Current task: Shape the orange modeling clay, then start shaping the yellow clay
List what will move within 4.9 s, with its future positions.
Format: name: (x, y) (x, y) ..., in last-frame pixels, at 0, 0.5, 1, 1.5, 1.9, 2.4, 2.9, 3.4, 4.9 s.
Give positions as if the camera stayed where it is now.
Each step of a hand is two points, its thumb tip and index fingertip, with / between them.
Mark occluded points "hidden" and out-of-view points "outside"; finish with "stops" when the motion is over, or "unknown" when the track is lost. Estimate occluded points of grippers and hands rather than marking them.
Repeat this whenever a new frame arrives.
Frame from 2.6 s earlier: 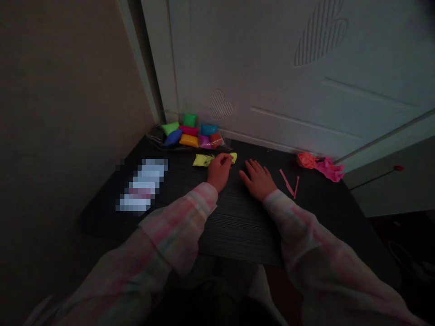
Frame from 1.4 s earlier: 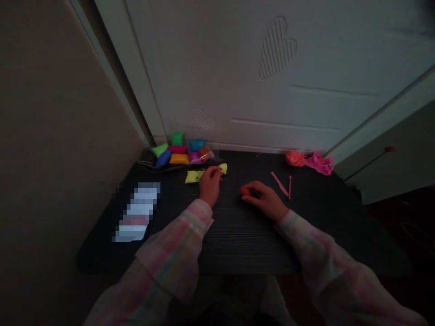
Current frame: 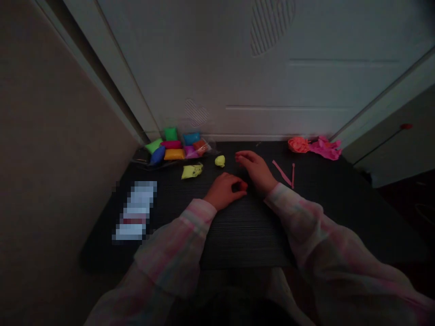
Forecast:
left hand: (247, 194)/(244, 188) (246, 194)/(244, 186) (244, 197)/(243, 192) (221, 175)/(228, 179) (221, 174)/(228, 178) (218, 173)/(226, 176) (218, 172)/(225, 175) (217, 172)/(224, 175) (241, 181)/(244, 172)
right hand: (239, 157)/(235, 154) (228, 165)/(223, 168) (228, 166)/(223, 169) (226, 170)/(223, 175) (226, 171)/(223, 172) (226, 165)/(226, 169) (227, 170)/(226, 172) (228, 172)/(225, 173) (247, 188)/(246, 175)

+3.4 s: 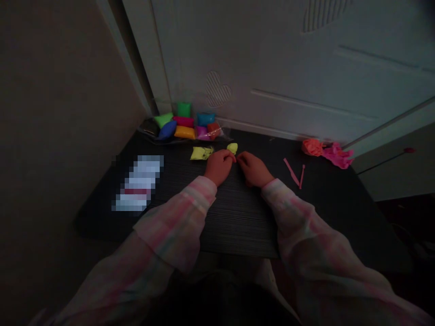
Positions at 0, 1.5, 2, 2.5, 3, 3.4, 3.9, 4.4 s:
orange clay ball: hidden (262, 170) (258, 174) (256, 178) (256, 180) (255, 183) (258, 183) (258, 180)
left hand: (229, 159)/(236, 163) (257, 171)/(261, 162) (261, 179)/(263, 170) (262, 186)/(262, 181) (263, 188)/(261, 184) (262, 191)/(262, 191) (264, 191)/(266, 188) (263, 183)/(261, 182)
right hand: (239, 161)/(235, 162) (262, 179)/(263, 165) (258, 183)/(261, 164) (256, 186)/(255, 171) (254, 188)/(253, 174) (253, 190)/(252, 178) (254, 189)/(255, 175) (254, 187)/(254, 171)

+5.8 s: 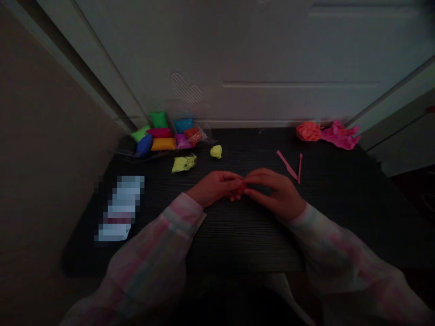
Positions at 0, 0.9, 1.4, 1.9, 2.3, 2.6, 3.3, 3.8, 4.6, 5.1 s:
orange clay ball: (241, 187) (240, 186) (240, 186) (235, 186) (232, 183) (234, 185) (233, 180) (236, 185) stops
left hand: (245, 182)/(245, 186) (245, 191)/(247, 188) (245, 191)/(246, 188) (238, 169)/(240, 181) (231, 165)/(239, 181) (237, 169)/(235, 180) (233, 166)/(234, 183) (238, 170)/(238, 186) stops
right hand: (247, 192)/(241, 184) (245, 196)/(239, 180) (245, 193)/(239, 184) (238, 189)/(234, 179) (237, 189)/(233, 181) (238, 187)/(234, 180) (241, 186)/(238, 175) (238, 188)/(236, 179) stops

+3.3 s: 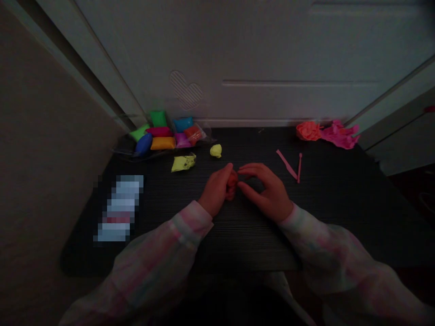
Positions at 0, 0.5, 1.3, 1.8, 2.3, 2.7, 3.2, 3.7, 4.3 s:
orange clay ball: (232, 179) (236, 184) (236, 184) (238, 185) (238, 185) (236, 182) (236, 182) (235, 183) (241, 176)
left hand: (233, 165)/(234, 182) (238, 169)/(238, 185) (239, 170)/(239, 187) (239, 172)/(240, 188) (240, 172)/(241, 188) (238, 167)/(238, 183) (237, 167)/(237, 183) (238, 168)/(237, 181) (243, 170)/(243, 172)
right hand: (241, 185)/(238, 175) (238, 188)/(236, 179) (238, 190)/(238, 180) (238, 189)/(236, 182) (239, 188)/(238, 185) (238, 187)/(234, 180) (241, 185)/(235, 183) (242, 185)/(235, 180) (246, 179)/(242, 171)

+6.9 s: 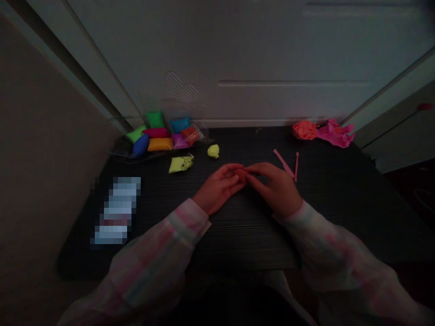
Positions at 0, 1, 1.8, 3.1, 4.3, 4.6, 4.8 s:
left hand: (240, 179)/(241, 167) (242, 178)/(243, 168) (236, 169)/(240, 163) (241, 175)/(244, 174) (242, 177)/(244, 170) (241, 177)/(242, 169) (239, 174)/(242, 171)

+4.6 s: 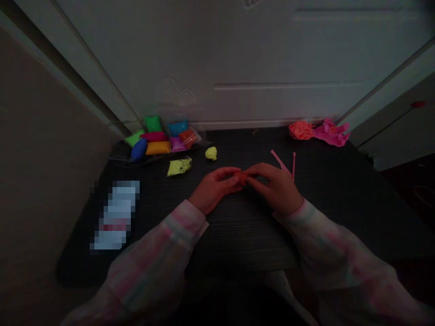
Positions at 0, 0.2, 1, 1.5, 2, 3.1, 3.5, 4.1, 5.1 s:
right hand: (246, 179)/(242, 177) (246, 181)/(239, 175) (247, 180)/(241, 178) (249, 178)/(245, 169) (247, 181)/(240, 176) (247, 181)/(239, 173) (247, 182)/(239, 175) (247, 183)/(239, 179) (248, 182)/(241, 181)

